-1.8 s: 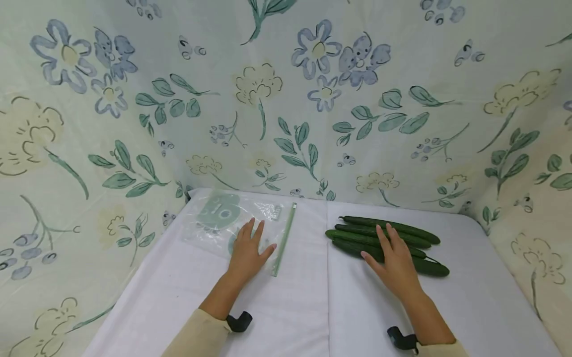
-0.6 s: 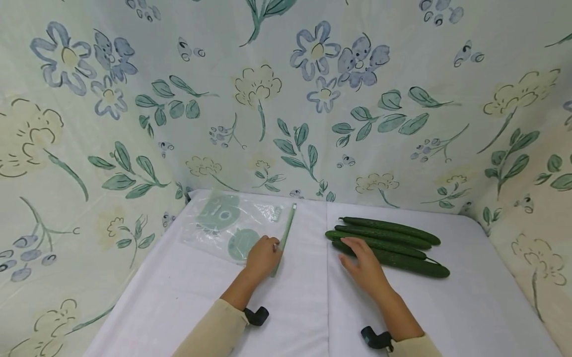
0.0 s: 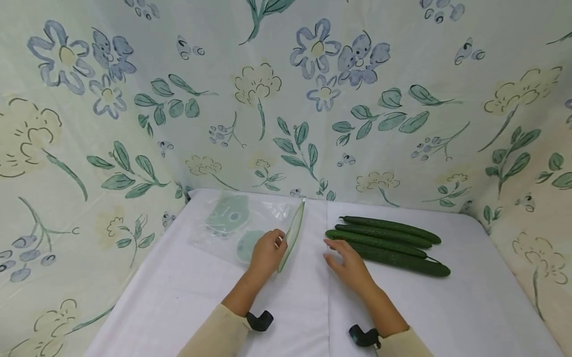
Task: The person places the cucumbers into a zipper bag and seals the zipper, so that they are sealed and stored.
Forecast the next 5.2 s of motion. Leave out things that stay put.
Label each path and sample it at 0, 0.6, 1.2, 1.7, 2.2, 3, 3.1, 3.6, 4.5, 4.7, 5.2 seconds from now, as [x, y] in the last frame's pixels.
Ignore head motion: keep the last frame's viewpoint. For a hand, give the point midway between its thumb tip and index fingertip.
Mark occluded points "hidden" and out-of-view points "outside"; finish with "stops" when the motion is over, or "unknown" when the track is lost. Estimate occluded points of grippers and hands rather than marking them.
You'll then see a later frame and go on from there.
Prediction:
clear zipper bag with green print: [248, 229] [259, 232] [263, 226] [258, 224] stops
left hand: [290, 241] [299, 242] [283, 225] [277, 225] stops
right hand: [328, 249] [311, 243] [320, 243] [332, 241] [356, 241] [393, 246] [398, 247] [414, 254] [421, 264] [420, 264] [421, 269]

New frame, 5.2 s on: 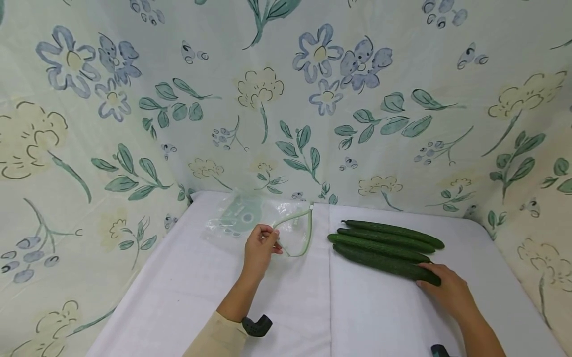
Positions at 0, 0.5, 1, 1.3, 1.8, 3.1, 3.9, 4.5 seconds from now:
clear zipper bag with green print: [257, 224] [258, 225] [257, 225] [259, 225] [260, 226] [265, 234] [262, 238] [260, 238]
thick dark green cucumber: [386, 264] [386, 266] [376, 262] [371, 259] [361, 256] [335, 252] [337, 257] [332, 251]
left hand: [280, 232] [282, 233] [282, 235] [284, 236] [288, 238] [299, 246] stops
right hand: [424, 274] [421, 277] [411, 272] [406, 270] [396, 266] [361, 257] [364, 264] [364, 257]

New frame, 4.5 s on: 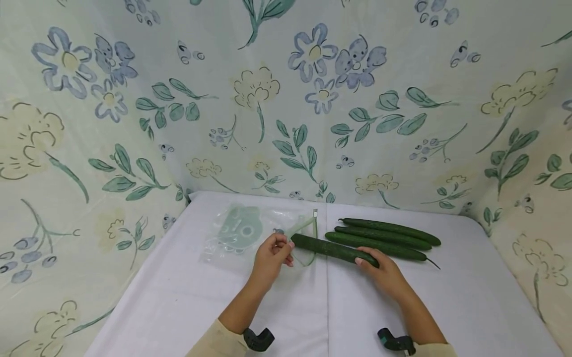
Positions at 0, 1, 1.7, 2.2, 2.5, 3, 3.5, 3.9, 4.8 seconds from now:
clear zipper bag with green print: [257, 237] [264, 242] [268, 241] [269, 241] [269, 241] [268, 242] [267, 245] stops
thick dark green cucumber: [329, 249] [309, 240] [297, 236] [296, 236] [295, 236] [289, 234] [276, 236] [273, 237] [270, 237]
left hand: [297, 245] [304, 252] [307, 254] stops
right hand: [361, 254] [341, 246] [330, 241] [330, 243] [331, 245] [326, 241] [317, 241] [317, 242] [316, 246]

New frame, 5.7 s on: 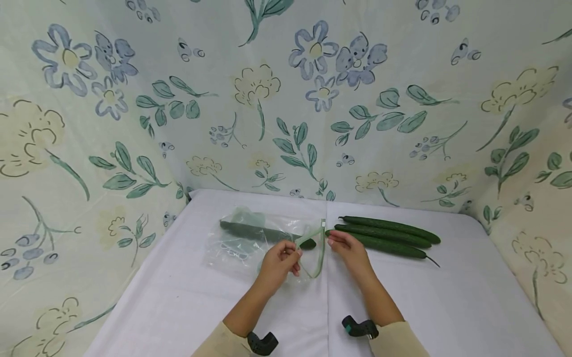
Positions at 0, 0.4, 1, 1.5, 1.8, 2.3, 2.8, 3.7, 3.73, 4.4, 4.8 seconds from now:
green cucumber with thin stem: [376, 244] [376, 244] [376, 244] [376, 244] [376, 244] [374, 243] [373, 247] [373, 251] [373, 250] [375, 254] [367, 258]
right hand: [335, 237] [353, 232] [373, 231] [385, 234] [390, 234] [403, 235] [405, 246] [403, 257] [403, 257] [405, 262] [397, 264]

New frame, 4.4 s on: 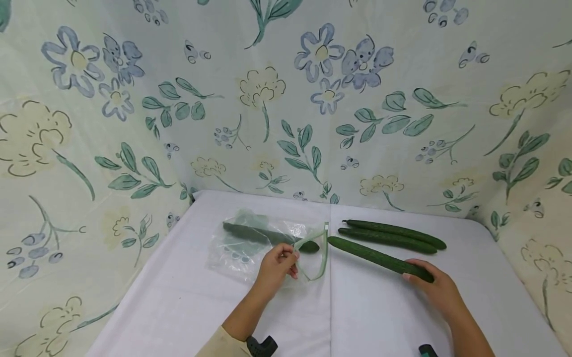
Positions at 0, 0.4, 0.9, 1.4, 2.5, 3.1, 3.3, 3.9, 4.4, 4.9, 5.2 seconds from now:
green cucumber with thin stem: [380, 258] [371, 262] [357, 264] [342, 262] [325, 256] [326, 254] [322, 253] [302, 249] [297, 249] stops
right hand: [411, 267] [401, 269] [386, 268] [371, 264] [354, 260] [360, 260] [358, 259] [339, 257] stops

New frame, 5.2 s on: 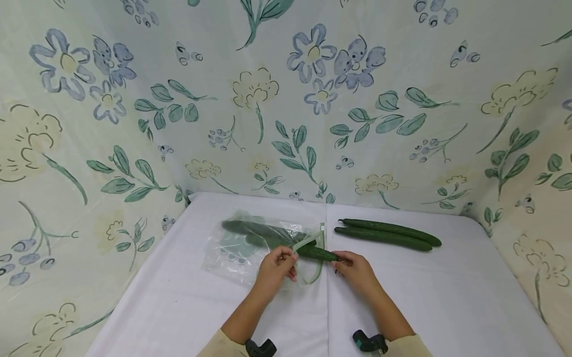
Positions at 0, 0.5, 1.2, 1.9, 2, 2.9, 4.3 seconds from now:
green cucumber with thin stem: [291, 249] [286, 246] [271, 243] stops
right hand: [337, 259] [333, 256] [318, 254] [320, 254] [321, 253] [347, 241] [422, 241]

